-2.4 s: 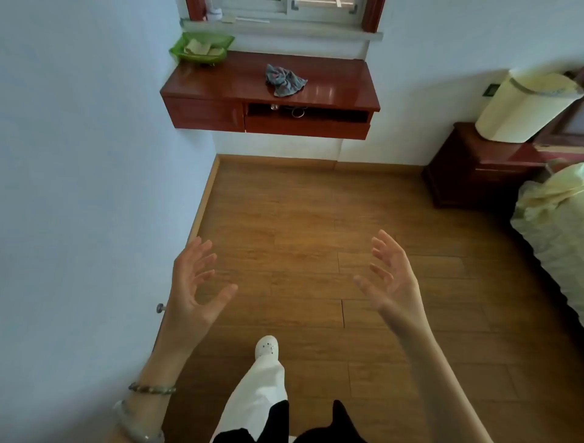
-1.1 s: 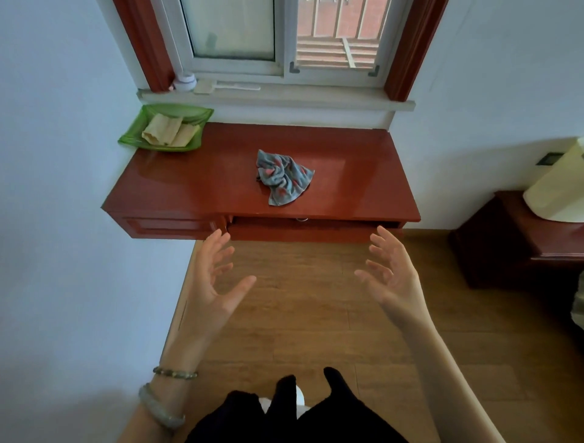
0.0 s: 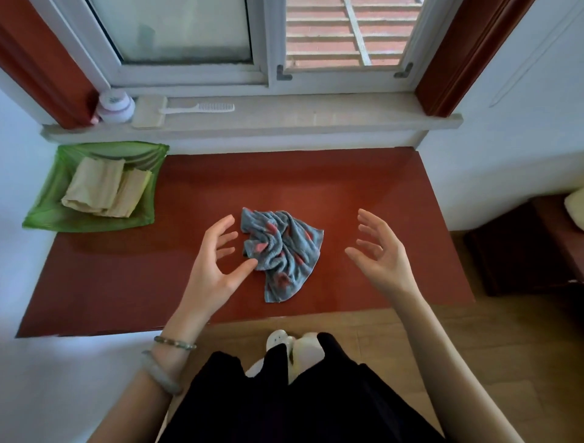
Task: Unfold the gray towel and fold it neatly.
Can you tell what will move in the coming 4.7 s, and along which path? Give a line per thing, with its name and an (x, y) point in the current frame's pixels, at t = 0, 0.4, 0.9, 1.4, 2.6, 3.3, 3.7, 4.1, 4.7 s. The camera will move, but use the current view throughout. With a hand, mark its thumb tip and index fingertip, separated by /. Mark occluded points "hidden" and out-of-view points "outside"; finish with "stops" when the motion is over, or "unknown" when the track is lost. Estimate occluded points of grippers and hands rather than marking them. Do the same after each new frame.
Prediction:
gray and pink polka-dot towel: (282, 251) (282, 251) (281, 248) (281, 242) (298, 141) (321, 13) (339, 153) (321, 231) (313, 226)
left hand: (257, 260)/(233, 216) (286, 295)/(281, 271) (283, 306)/(276, 293) (256, 259)/(256, 254) (184, 1)/outside outside (246, 124)/(261, 116) (261, 226)/(269, 224) (262, 214)/(266, 210)
right hand: (346, 248)/(359, 210) (333, 250)/(323, 230) (324, 242)/(313, 231) (321, 240)/(314, 226) outside outside (431, 122)/(428, 116) (382, 220)/(379, 220) (350, 213)/(348, 212)

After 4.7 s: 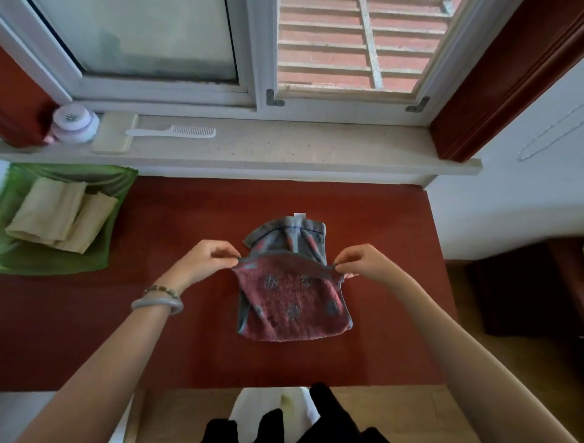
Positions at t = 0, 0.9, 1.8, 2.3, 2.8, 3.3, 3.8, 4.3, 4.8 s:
gray and pink polka-dot towel: (293, 283) (288, 280) (288, 276) (290, 277) (291, 271) (290, 269) (290, 272) (289, 272) (289, 280)
left hand: (235, 264)/(240, 262) (244, 227)/(243, 227) (242, 314)/(245, 298) (229, 258)/(233, 251) (243, 216)/(243, 214) (246, 295)/(243, 282) (239, 325)/(245, 310) (233, 333)/(236, 315) (225, 338)/(231, 330)
right hand: (339, 271)/(336, 269) (327, 221)/(326, 220) (332, 317)/(333, 303) (344, 254)/(343, 249) (331, 216)/(331, 215) (335, 286)/(336, 271) (342, 319)/(338, 293) (353, 328)/(344, 311) (359, 326)/(351, 319)

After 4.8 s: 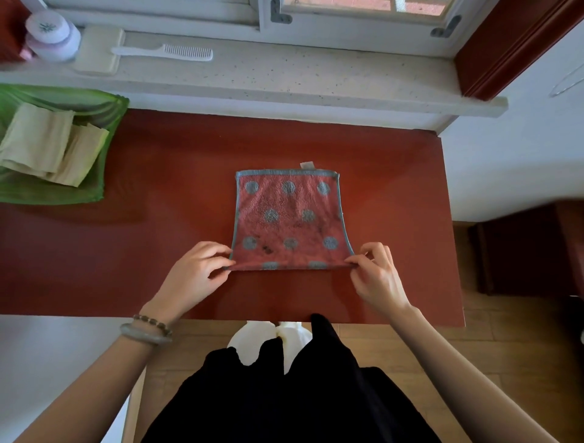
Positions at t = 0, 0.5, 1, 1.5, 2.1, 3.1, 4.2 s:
gray and pink polka-dot towel: (290, 221) (286, 262) (286, 246) (287, 246) (286, 247) (283, 236) (264, 230)
left hand: (225, 273)/(231, 267) (221, 303)/(228, 302) (233, 221)/(231, 223) (246, 273)/(242, 221) (237, 226)/(236, 217) (215, 265)/(230, 256) (298, 254)/(293, 253)
right hand: (359, 268)/(351, 261) (358, 299)/(349, 297) (338, 222)/(343, 217) (328, 254)/(329, 219) (332, 225)/(330, 222) (345, 271)/(326, 264) (294, 205)/(300, 202)

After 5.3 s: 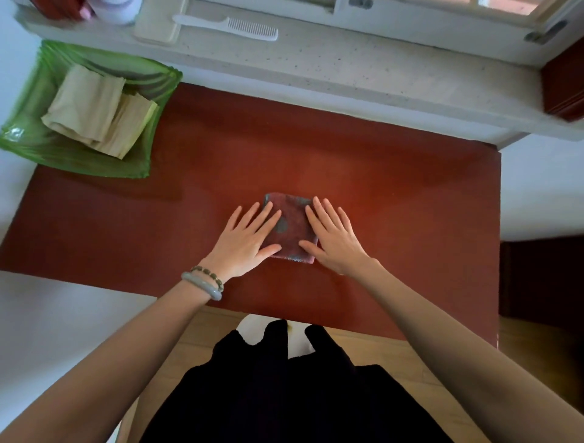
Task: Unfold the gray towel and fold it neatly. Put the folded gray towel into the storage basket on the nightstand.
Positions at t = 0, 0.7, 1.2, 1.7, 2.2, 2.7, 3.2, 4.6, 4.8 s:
gray and pink polka-dot towel: (292, 227) (292, 230) (359, 234) outside outside outside outside outside outside
left hand: (278, 245)/(275, 212) (281, 235)/(277, 228) (334, 237)/(343, 218) outside outside outside outside outside outside
right hand: (302, 240)/(311, 205) (309, 237)/(312, 229) (384, 257)/(380, 235) outside outside outside outside outside outside

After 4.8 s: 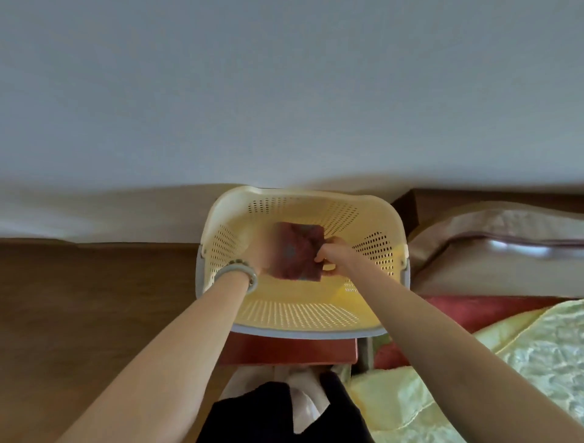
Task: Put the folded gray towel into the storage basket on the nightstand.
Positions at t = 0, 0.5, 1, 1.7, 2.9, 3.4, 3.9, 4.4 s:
gray and pink polka-dot towel: (296, 251) (281, 261) (270, 265) (270, 265) hidden hidden hidden hidden
left hand: (273, 254)/(279, 237) (257, 256)/(259, 249) (261, 247)/(264, 240) (224, 372)/(206, 241) unknown
right hand: (319, 262)/(313, 250) (298, 272)/(296, 257) (303, 273)/(299, 247) (287, 327)/(255, 217) unknown

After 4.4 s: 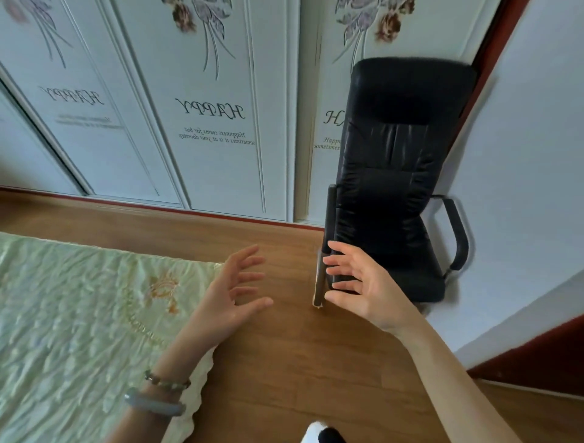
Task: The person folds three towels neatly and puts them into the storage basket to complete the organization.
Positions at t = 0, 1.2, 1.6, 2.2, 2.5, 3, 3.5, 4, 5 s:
left hand: (273, 301)/(259, 247) (164, 113)/(144, 100) (118, 98)/(95, 90) (35, 87)/(7, 78) outside outside outside outside outside
right hand: (322, 293)/(327, 242) (180, 105)/(171, 86) (131, 93)/(117, 75) (47, 83)/(29, 68) outside outside outside outside outside

